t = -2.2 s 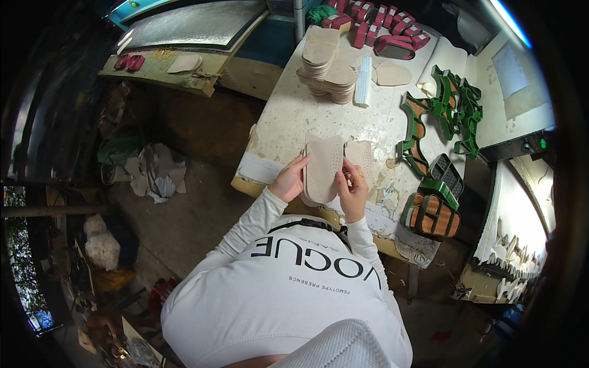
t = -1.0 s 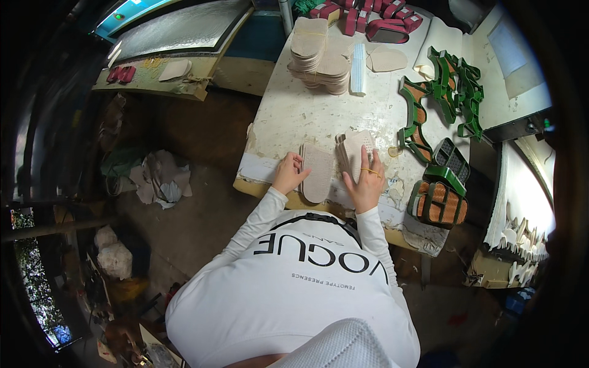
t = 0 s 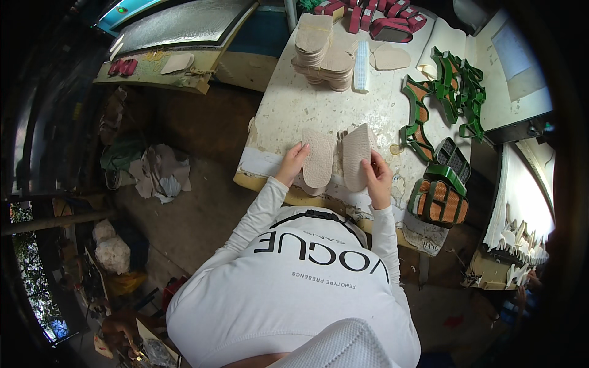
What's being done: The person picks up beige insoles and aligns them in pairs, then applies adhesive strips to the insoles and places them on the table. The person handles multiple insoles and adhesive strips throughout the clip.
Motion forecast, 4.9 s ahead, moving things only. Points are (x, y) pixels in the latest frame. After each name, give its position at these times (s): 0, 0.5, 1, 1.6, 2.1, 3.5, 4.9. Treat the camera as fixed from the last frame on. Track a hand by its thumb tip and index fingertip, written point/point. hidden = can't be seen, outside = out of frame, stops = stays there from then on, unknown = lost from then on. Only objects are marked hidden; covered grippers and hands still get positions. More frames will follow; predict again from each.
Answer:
beige insole: (356, 158) (329, 156) (338, 153) (365, 152) (365, 152) hidden hidden
pair of beige insoles: hidden hidden hidden (315, 165) (313, 162) (343, 158) (365, 149)
left hand: (308, 147)/(312, 144) (309, 144)/(317, 138) (317, 147)/(325, 139) (298, 158)/(296, 155) (311, 158)/(309, 157) (319, 152)/(324, 142) (323, 160)/(326, 158)
right hand: (362, 161)/(365, 149) (340, 162)/(344, 147) (355, 164)/(358, 151) (346, 166)/(346, 152) (315, 169)/(320, 154) (359, 161)/(362, 146) (335, 167)/(339, 169)

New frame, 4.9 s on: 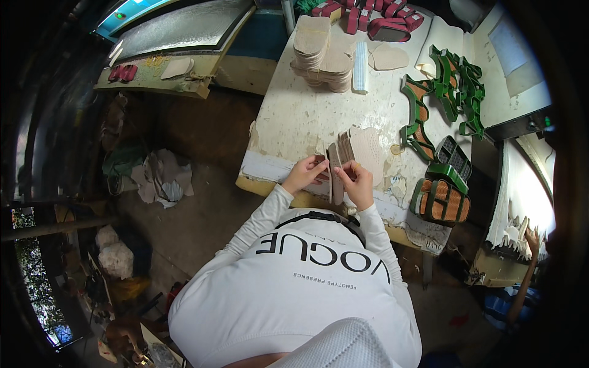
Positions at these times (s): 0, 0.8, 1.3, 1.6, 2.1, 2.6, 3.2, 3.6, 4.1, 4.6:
stack of beige insoles: (362, 151) (362, 151) (362, 151) (362, 151) (362, 151) (379, 168) (375, 172) (374, 174) (364, 171) (377, 132)
beige insole: (336, 172) (336, 165) (369, 159) (334, 165) (366, 154) hidden hidden hidden hidden hidden
beige insole: (329, 173) (317, 163) (323, 162) (316, 165) hidden hidden hidden hidden hidden hidden
left hand: (325, 162)/(327, 160) (320, 157)/(326, 147) (304, 147)/(317, 146) (311, 149)/(324, 149) (326, 147)/(327, 133) (357, 135)/(345, 125) (332, 170)/(335, 141) (342, 173)/(350, 145) (342, 177)/(352, 149) (377, 122)/(370, 114)
right hand: (337, 169)/(341, 170) (356, 160)/(356, 149) (386, 158)/(385, 146) (353, 162)/(352, 151) (377, 165)/(381, 154) (359, 167)/(372, 157) (350, 178)/(362, 153) (383, 156)/(386, 145) (368, 161)/(369, 149) (374, 154)/(377, 144)

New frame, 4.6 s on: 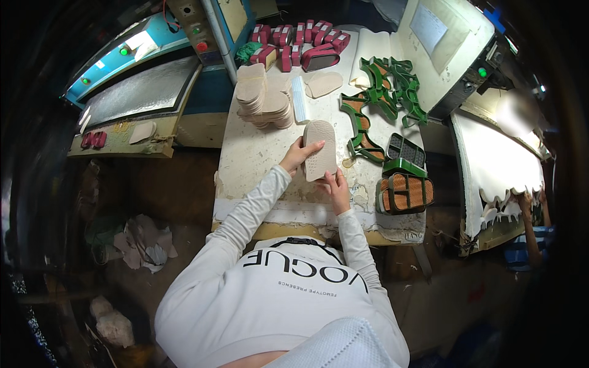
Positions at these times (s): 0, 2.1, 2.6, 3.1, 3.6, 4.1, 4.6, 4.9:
blue and white adhesive label sheet: (299, 98) (319, 176) (311, 174) (319, 181) (314, 198) stops
left hand: (321, 144)/(316, 139) (292, 185)/(293, 177) (285, 183)/(287, 176) (294, 191)/(295, 183) (297, 195)/(299, 191) (307, 198)/(306, 194) (302, 193)/(301, 195) (302, 192)/(302, 193)
right hand: (328, 173)/(329, 164) (455, 200)/(486, 166) unknown

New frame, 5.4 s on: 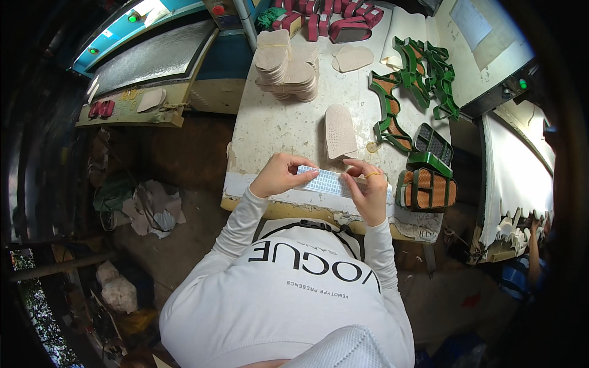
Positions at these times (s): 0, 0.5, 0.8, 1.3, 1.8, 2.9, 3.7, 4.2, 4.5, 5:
blue and white adhesive label sheet: (336, 183) (331, 188) (336, 186) (339, 188) (334, 194) (336, 210) (333, 207) stops
left hand: (315, 175)/(315, 174) (317, 173)/(315, 177) (318, 173)/(316, 177) (320, 173)/(318, 177) (321, 175)/(321, 179) (308, 195)/(306, 191) (340, 149)/(349, 134) (334, 139)/(343, 132) (340, 149)/(349, 136) (341, 151)/(347, 138)
right hand: (344, 178)/(347, 162) (335, 177)/(339, 153) (335, 176)/(347, 150) (339, 175)/(355, 146) (335, 178)/(343, 152) (361, 164)/(363, 155) (361, 145)/(363, 144) (340, 148)/(340, 145) (361, 145)/(369, 125) (363, 143)/(367, 124)

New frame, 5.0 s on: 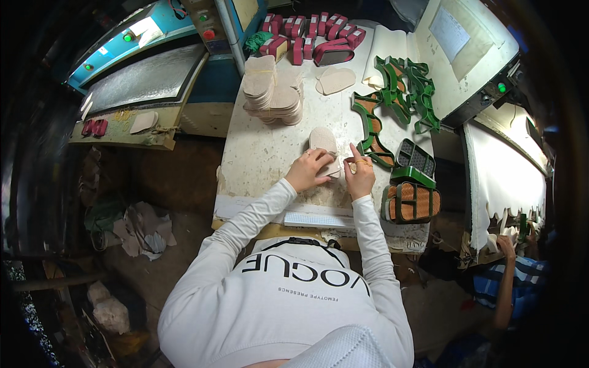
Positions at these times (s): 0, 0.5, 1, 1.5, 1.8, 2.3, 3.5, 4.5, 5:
stack of beige insoles: (324, 148) (323, 146) (324, 149) (324, 149) (322, 148) (324, 151) (320, 148) (326, 164) (322, 154)
small stack of beige insoles: hidden hidden hidden hidden hidden hidden hidden (321, 148) (290, 159)
left hand: (326, 171)/(331, 159) (316, 156)/(322, 150) (323, 170)/(331, 155) (325, 171)/(330, 159) (316, 159)/(323, 150) (326, 175)/(328, 157) (311, 157)/(318, 150) (319, 170)/(312, 136) (283, 163)/(267, 143)
right hand: (347, 163)/(350, 144) (320, 170)/(321, 164) (345, 166)/(352, 149) (345, 163)/(347, 148) (323, 167)/(326, 160) (346, 161)/(347, 152) (320, 169)/(320, 165) (337, 159)/(341, 151) (308, 189)/(311, 179)

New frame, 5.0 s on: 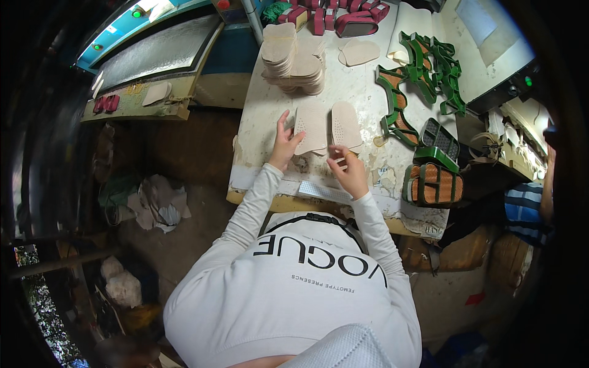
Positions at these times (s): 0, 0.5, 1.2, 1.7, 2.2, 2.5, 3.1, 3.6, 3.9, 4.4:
small stack of beige insoles: (311, 129) (295, 135) stops
blue and white adhesive label sheet: (329, 193) (330, 203) (353, 166) (356, 168) (359, 172) (358, 171) (361, 178) (338, 190) (343, 194) (343, 194)
left hand: (303, 134)/(287, 113) (289, 139)/(283, 130) (324, 157)/(326, 159) (327, 157)/(329, 159) (328, 157)/(331, 159) (326, 157)/(330, 159) (325, 162)/(332, 168) (314, 161)/(315, 159) (343, 147)/(343, 138) (344, 137)/(353, 124)
right hand: (328, 162)/(332, 151) (321, 194)/(325, 191) (342, 156)/(342, 152) (341, 157)/(343, 153) (337, 159)/(342, 138) (335, 158)/(338, 135) (335, 162)/(333, 136) (356, 152)/(357, 142) (365, 143)/(368, 142) (362, 138)/(364, 137)

